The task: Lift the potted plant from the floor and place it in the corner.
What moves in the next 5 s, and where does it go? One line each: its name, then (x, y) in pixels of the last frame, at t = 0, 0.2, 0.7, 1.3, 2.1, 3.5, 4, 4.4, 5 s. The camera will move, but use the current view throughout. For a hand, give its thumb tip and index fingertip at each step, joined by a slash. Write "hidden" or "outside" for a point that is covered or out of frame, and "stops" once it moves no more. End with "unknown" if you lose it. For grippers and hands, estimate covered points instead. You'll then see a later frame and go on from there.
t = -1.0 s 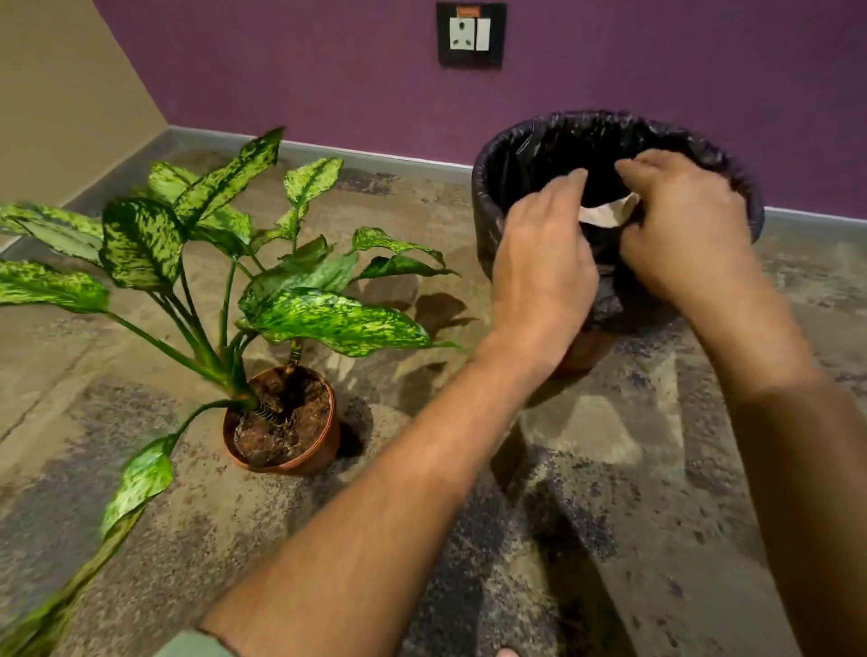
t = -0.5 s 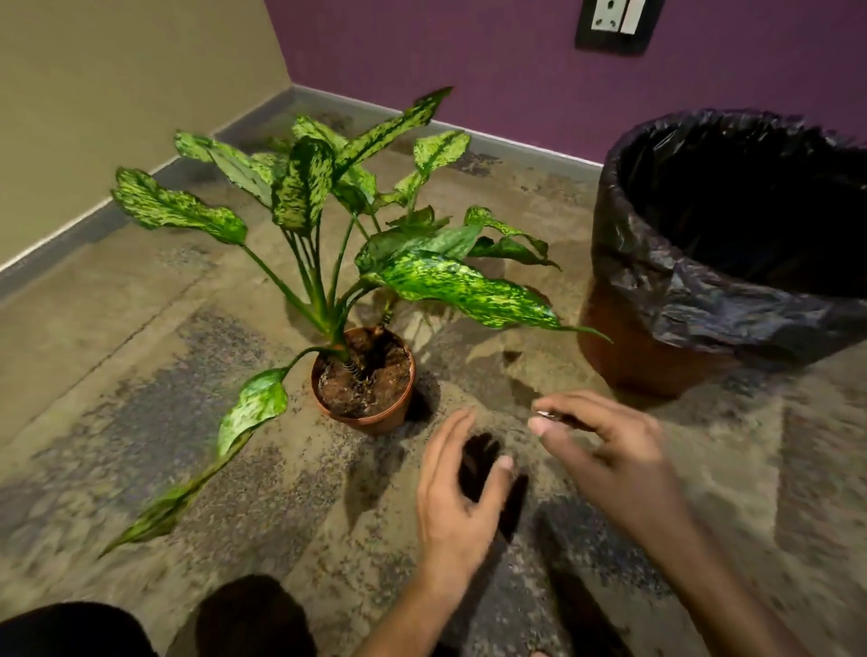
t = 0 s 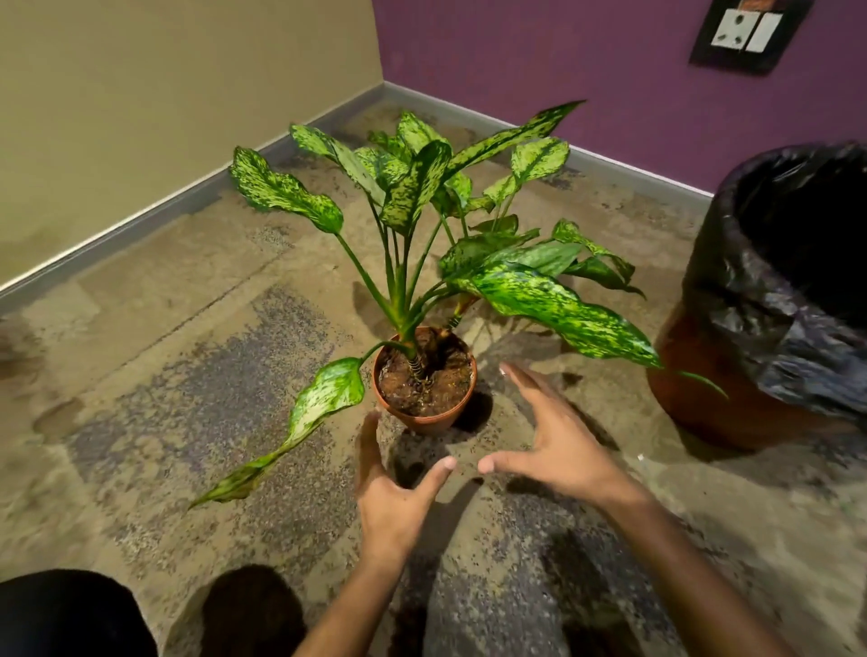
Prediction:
leafy plant in a brown pot: (421, 362) (421, 362) (419, 361) (423, 363) (423, 360) (427, 362) (421, 310) (421, 93) hidden
left hand: (460, 454)/(384, 406) (441, 434)/(386, 384) (425, 426)/(412, 378) (435, 445)/(386, 341) (432, 418)/(395, 341) (433, 428)/(409, 351) (420, 368)/(410, 323) (412, 157)/(395, 87) unknown
right hand: (468, 465)/(495, 357) (431, 445)/(467, 339) (418, 429)/(453, 331) (423, 452)/(447, 341) (416, 419)/(441, 344) (419, 429)/(453, 340) (414, 377)/(451, 283) (399, 162)/(460, 65) unknown

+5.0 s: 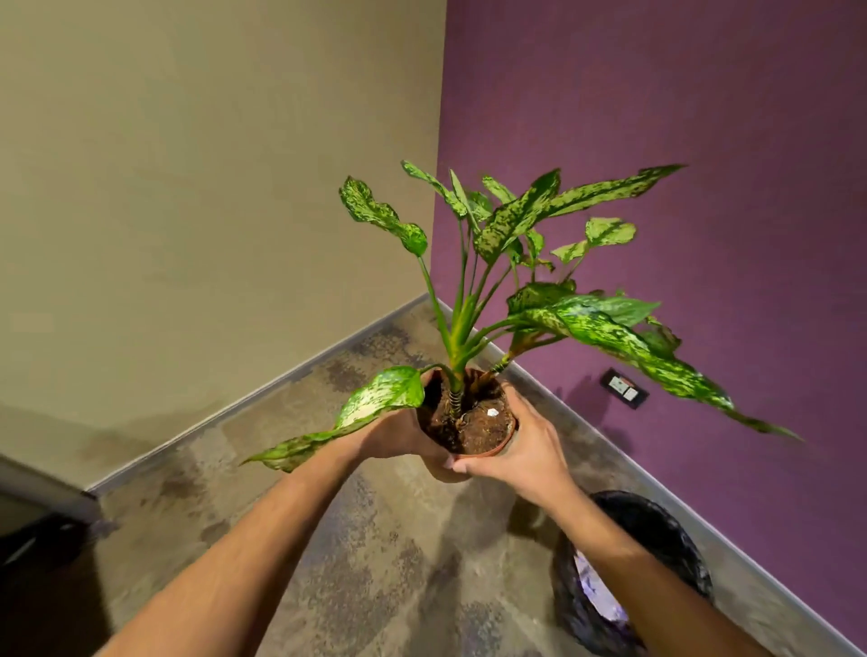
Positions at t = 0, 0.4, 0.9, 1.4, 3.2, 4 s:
leafy plant in a brown pot: (465, 397) (487, 246) (430, 97) (425, 106) (420, 342) (418, 342)
left hand: (463, 458)/(456, 393) (469, 317)/(465, 244) (402, 151)/(413, 104) (413, 141)/(418, 112) (393, 430)/(386, 427) (369, 437)/(361, 431)
right hand: (450, 463)/(497, 377) (469, 318)/(518, 244) (399, 124)/(451, 93) (406, 132)/(448, 116) (425, 364)/(434, 343) (419, 361)/(434, 339)

